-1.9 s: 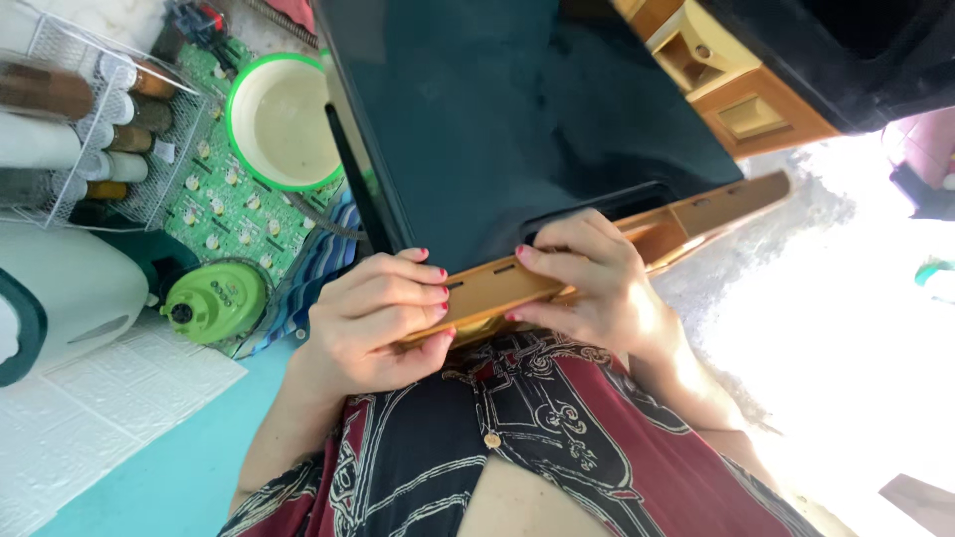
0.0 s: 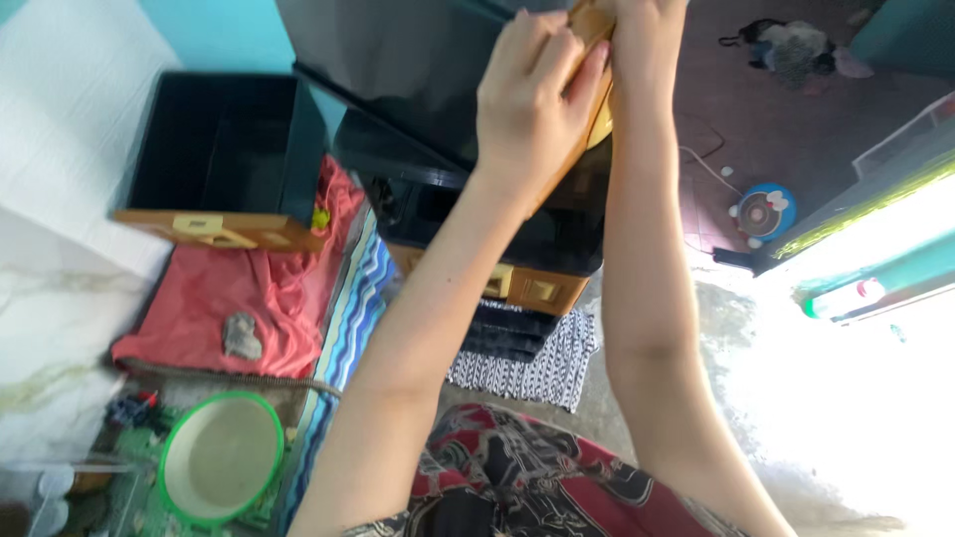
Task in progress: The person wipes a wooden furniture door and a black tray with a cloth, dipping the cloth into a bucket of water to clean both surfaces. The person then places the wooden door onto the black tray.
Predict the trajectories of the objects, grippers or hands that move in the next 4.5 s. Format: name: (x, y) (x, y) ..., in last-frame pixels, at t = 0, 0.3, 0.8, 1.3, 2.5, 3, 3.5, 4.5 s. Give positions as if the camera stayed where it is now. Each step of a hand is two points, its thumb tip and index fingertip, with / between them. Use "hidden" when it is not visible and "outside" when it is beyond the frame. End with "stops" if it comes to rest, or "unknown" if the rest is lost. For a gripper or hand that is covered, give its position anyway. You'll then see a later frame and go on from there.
black drawer with wood-look front: (425, 75) (417, 8) outside outside outside (344, 53) (341, 88) (346, 43)
left hand: (607, 45)/(580, 53) (606, 48)/(590, 11) (452, 5)/outside (463, 33)/outside (484, 62)/(497, 22) (460, 214)/(442, 118) (492, 245)/(451, 177) (453, 226)/(449, 73)

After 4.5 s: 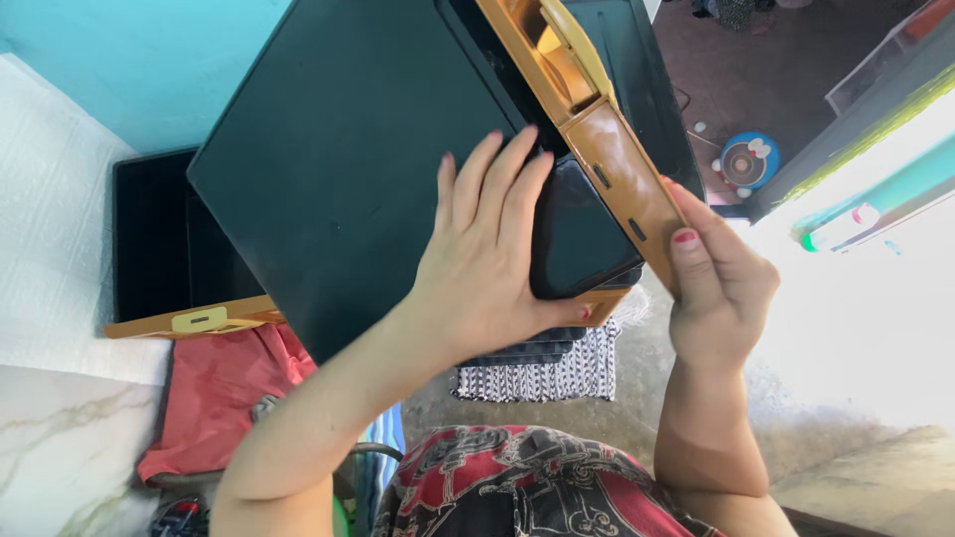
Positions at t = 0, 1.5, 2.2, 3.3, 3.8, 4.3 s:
black drawer with wood-look front: (410, 164) (432, 217) (444, 235) (242, 246) (279, 183) (418, 182)
left hand: (579, 316)/(537, 164) (615, 297)/(578, 204) (624, 299)/(588, 210) unknown
right hand: (682, 229)/(678, 194) (670, 227)/(699, 189) (722, 272)/(786, 216) (400, 161)/(411, 89) unknown

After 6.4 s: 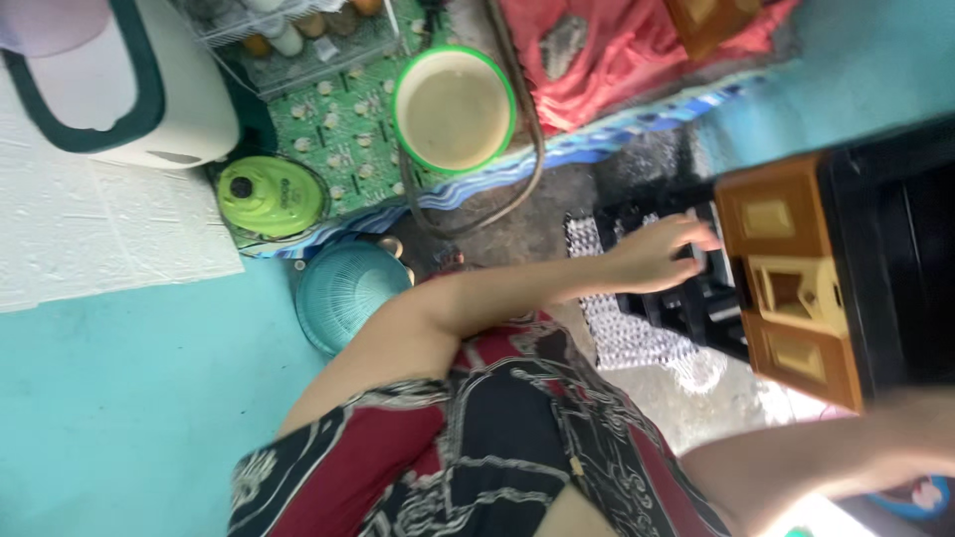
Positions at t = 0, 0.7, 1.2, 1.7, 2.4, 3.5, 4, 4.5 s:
black drawer with wood-look front and lock slot: (713, 22) (713, 22) (713, 22) (713, 22) (713, 22) outside outside outside
left hand: (697, 268)/(723, 247) (214, 246)/(252, 170) (332, 170)/(379, 139) (510, 131)/(504, 109) outside outside outside (661, 81)/(698, 59)

